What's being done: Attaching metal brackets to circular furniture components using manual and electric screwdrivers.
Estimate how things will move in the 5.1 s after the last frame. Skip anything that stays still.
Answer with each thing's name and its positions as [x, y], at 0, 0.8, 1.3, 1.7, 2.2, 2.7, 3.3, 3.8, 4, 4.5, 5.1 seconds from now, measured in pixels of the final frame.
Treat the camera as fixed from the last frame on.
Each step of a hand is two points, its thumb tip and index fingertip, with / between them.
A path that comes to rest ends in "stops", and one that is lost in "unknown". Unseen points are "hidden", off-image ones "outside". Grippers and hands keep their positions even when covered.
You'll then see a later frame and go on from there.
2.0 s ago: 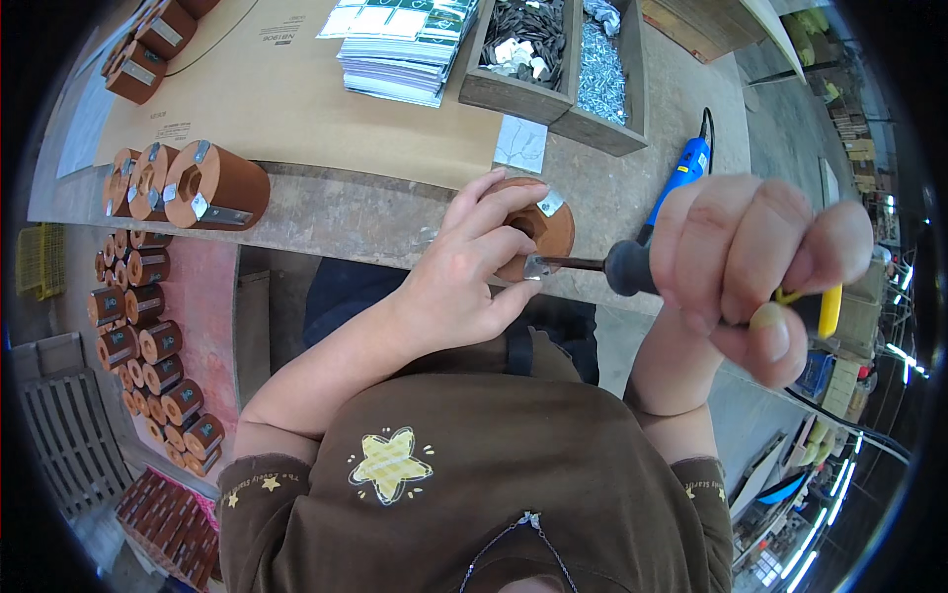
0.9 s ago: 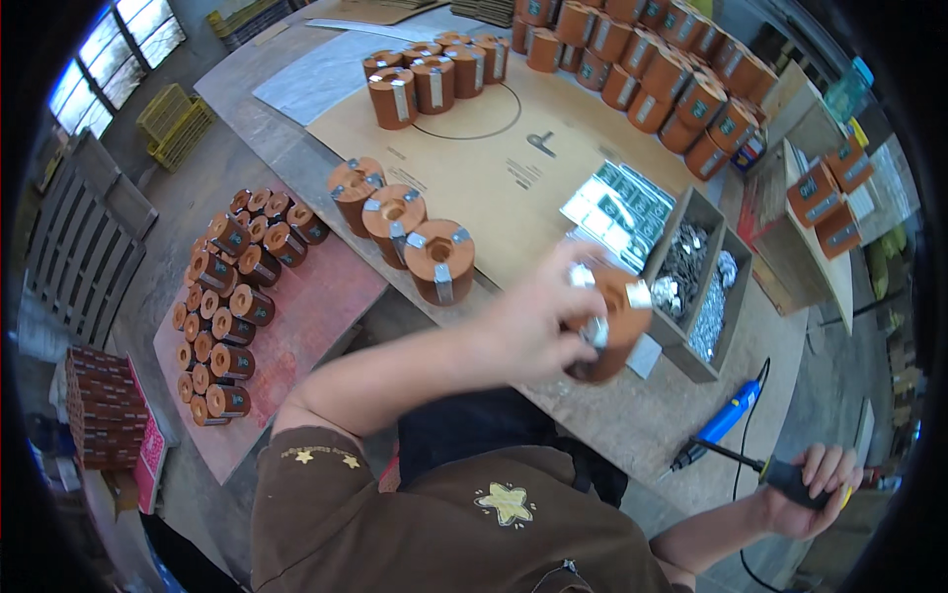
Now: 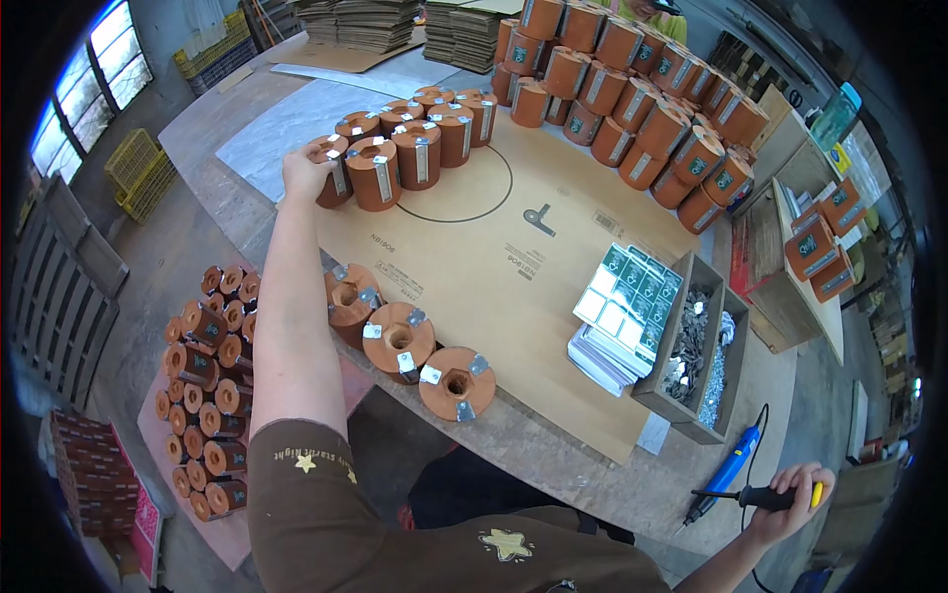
black and yellow screwdriver: [761, 498] [755, 527] [746, 569] [735, 565] [731, 557] [734, 556] [735, 549] [744, 541] [743, 549] stops
brown wooden cylinder with metal brackets: [456, 384] [464, 376] [639, 510] [657, 502] [658, 503] [660, 503] [659, 509] [659, 503] [657, 504] [658, 504] [646, 492]
left hand: [329, 167]/[319, 153] [477, 407]/[467, 373] [624, 538]/[640, 524] [642, 533]/[657, 514] [645, 531]/[658, 517] [644, 532]/[660, 518] [646, 540]/[659, 524] [642, 534]/[657, 519] [643, 534]/[657, 520] [649, 532]/[656, 520] [637, 520]/[651, 506]
right hand: [808, 475]/[810, 476] [804, 517]/[803, 517] [799, 580]/[801, 570] [787, 573]/[793, 565] [783, 561]/[789, 553] [758, 568]/[772, 549] [770, 541]/[780, 524] [764, 551]/[788, 534] [752, 568]/[777, 553] [763, 545]/[783, 534] [786, 557]/[792, 552]

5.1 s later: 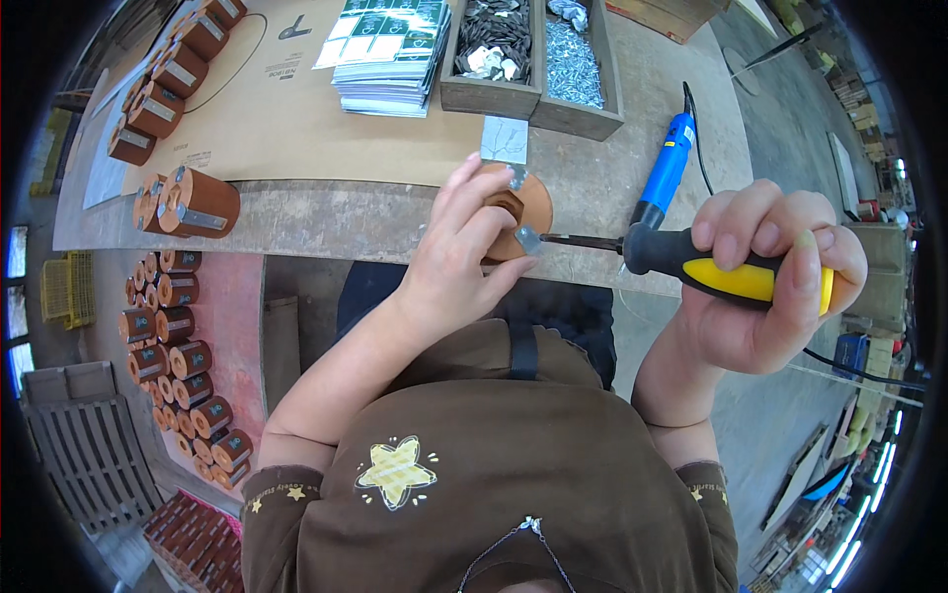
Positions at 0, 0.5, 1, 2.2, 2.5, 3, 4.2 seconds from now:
black and yellow screwdriver: [674, 254] [627, 244] [590, 231] [550, 178] [539, 176] [528, 162] [697, 240]
left hand: [516, 259]/[512, 227] [508, 266]/[510, 236] [513, 265]/[508, 235] [516, 269]/[512, 240] [513, 266]/[505, 244] [520, 264]/[508, 241] [494, 273]/[504, 230]
right hand: [813, 261]/[825, 241] [777, 235]/[787, 219] [719, 294]/[738, 208] [679, 264]/[709, 145] [653, 232]/[661, 86] [641, 191]/[658, 40] [822, 244]/[860, 206]

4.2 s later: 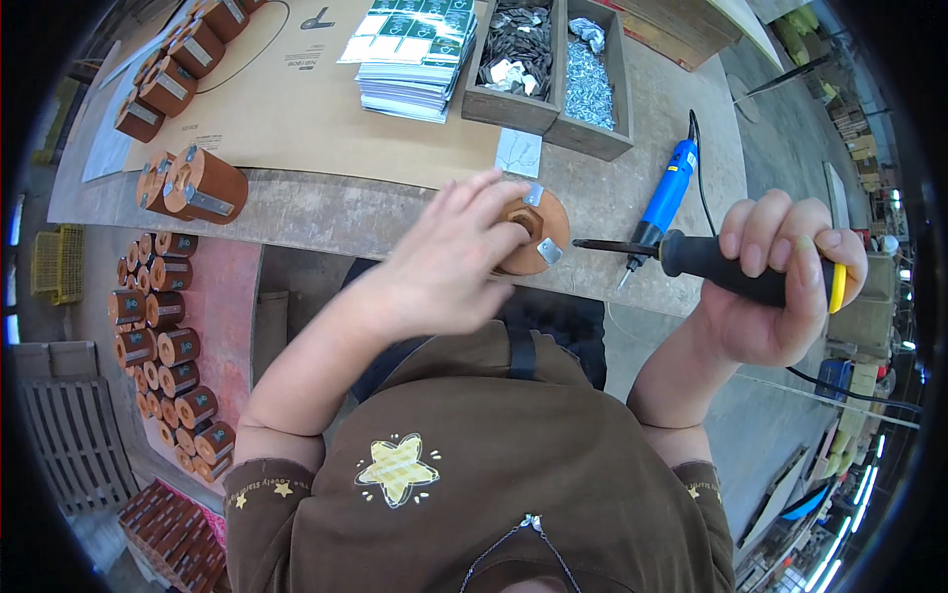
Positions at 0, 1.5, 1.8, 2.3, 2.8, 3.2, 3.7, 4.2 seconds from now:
black and yellow screwdriver: [704, 258] [611, 216] [578, 217] [610, 208] [583, 186] [602, 182] [702, 239] [650, 259]
left hand: [502, 279]/[516, 239] [527, 264]/[520, 233] [526, 265]/[515, 236] [528, 261]/[520, 238] [537, 260]/[527, 239] [530, 261]/[522, 233] [472, 260]/[500, 233] [499, 264]/[511, 235]
right hand: [810, 266]/[845, 235] [683, 266]/[714, 199] [685, 227]/[696, 193] [689, 266]/[717, 209] [627, 241]/[649, 168] [693, 190]/[699, 149] [810, 259]/[814, 253] [764, 270]/[769, 261]

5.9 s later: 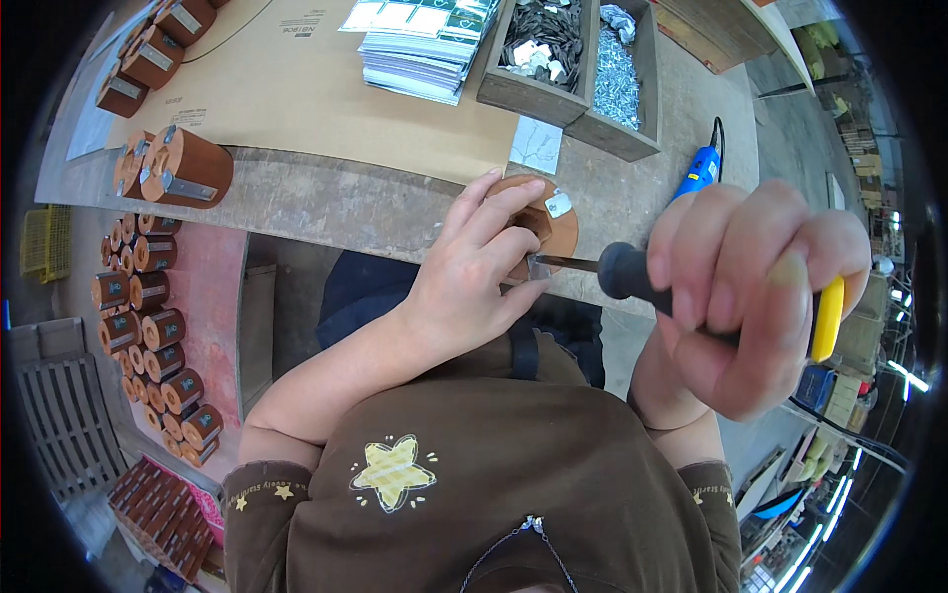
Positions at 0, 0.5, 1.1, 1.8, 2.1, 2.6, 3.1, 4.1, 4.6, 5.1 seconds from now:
black and yellow screwdriver: [655, 279] [682, 273] [808, 293] [761, 219] [760, 215] [755, 248] [758, 372] [743, 344] [753, 292] [739, 277]
brown wooden cylinder with metal brackets: [533, 225] [542, 222] [460, 153] [149, 89] [135, 92] stops
brown wooden cylinder with metal brackets: [187, 168] [187, 168] [187, 168] [187, 168] [187, 168] [69, 193] [570, 268] [606, 233] [589, 216] [585, 216]
left hand: [535, 279]/[533, 251] [546, 273]/[537, 253] [445, 213]/[430, 172] [152, 84]/[136, 78] [134, 84]/[109, 90] [222, 183]/[188, 168] [546, 316]/[562, 284] [576, 279]/[596, 251] [571, 271]/[576, 235] [572, 270]/[578, 236]
right hand: [792, 297]/[813, 260] [787, 319]/[809, 258] [909, 342]/[898, 334] [859, 212]/[848, 228] [858, 207]/[849, 220] [859, 257]/[846, 269] [860, 415]/[854, 407] [810, 376]/[821, 357] [830, 289]/[805, 249] [814, 256]/[835, 249]

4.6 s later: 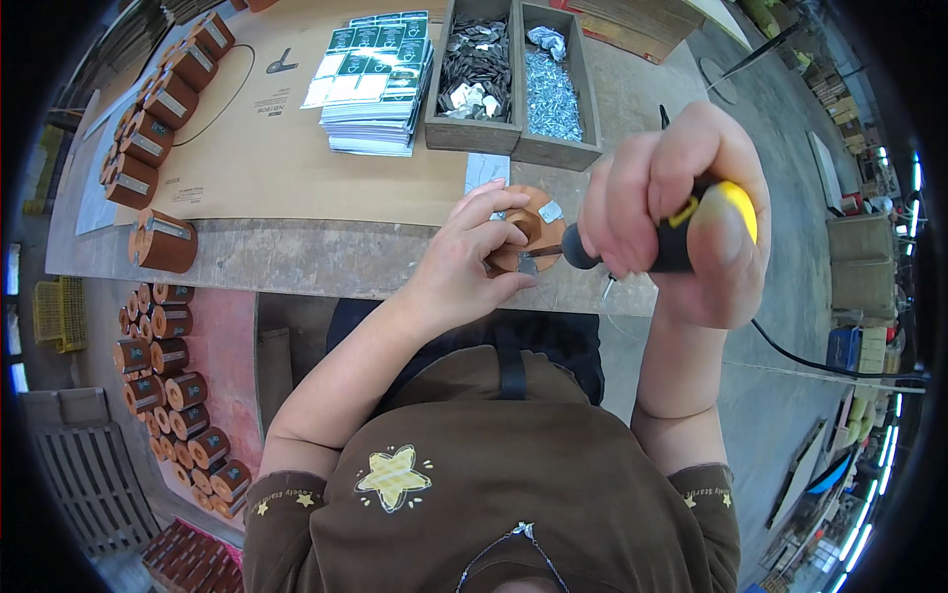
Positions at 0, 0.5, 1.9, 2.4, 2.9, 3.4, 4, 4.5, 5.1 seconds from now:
black and yellow screwdriver: [615, 242] [595, 233] [686, 283] [653, 267] [636, 263] [628, 248] [631, 260] [617, 215] [589, 240]
left hand: [526, 282]/[520, 248] [527, 282]/[522, 249] [475, 276]/[510, 245] [504, 277]/[520, 248] [515, 275]/[518, 250] [514, 275]/[517, 249] [514, 276]/[518, 251] [517, 277]/[516, 248] [524, 282]/[523, 251]
right hand: [695, 206]/[675, 184] [675, 183]/[701, 167] [808, 292]/[793, 257] [764, 243]/[771, 250] [738, 233]/[754, 236] [738, 221]/[751, 225] [711, 298]/[740, 270] [712, 175]/[719, 151] [618, 322]/[684, 233]

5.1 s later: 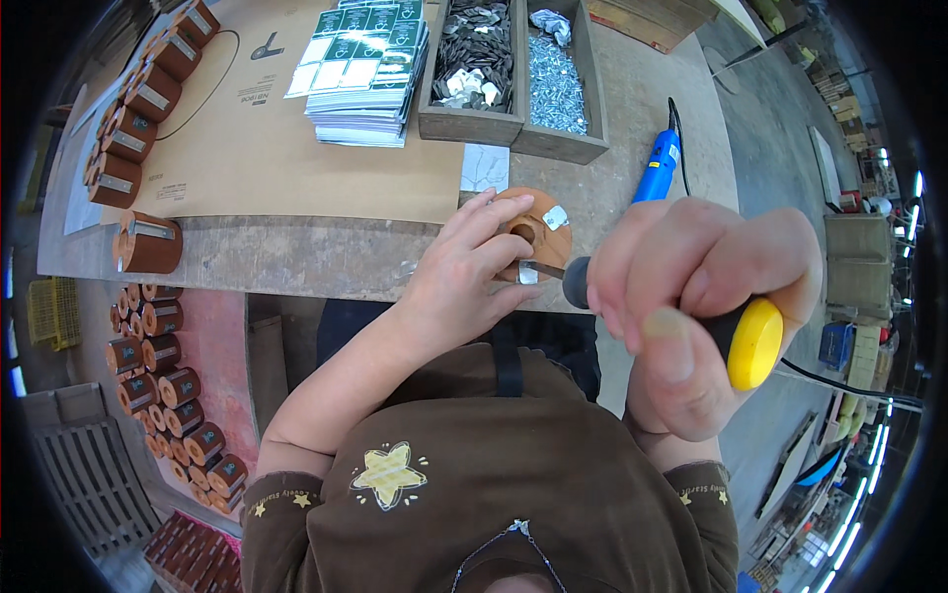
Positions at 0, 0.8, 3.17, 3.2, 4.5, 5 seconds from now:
black and yellow screwdriver: [615, 294] [652, 265] [636, 318] [641, 313] [727, 300] [697, 330]
brown wooden cylinder with metal brackets: [529, 234] [527, 234] [531, 247] [531, 247] [486, 253] [481, 257]
left hand: [524, 287]/[524, 255] [517, 284]/[526, 257] [520, 299]/[526, 270] [519, 300]/[525, 271] [430, 269]/[472, 244] [477, 304]/[480, 274]
right hand: [641, 398]/[720, 290] [727, 273]/[756, 224] [724, 316]/[740, 276] [727, 324]/[742, 284] [844, 313]/[850, 293] [835, 355]/[839, 339]

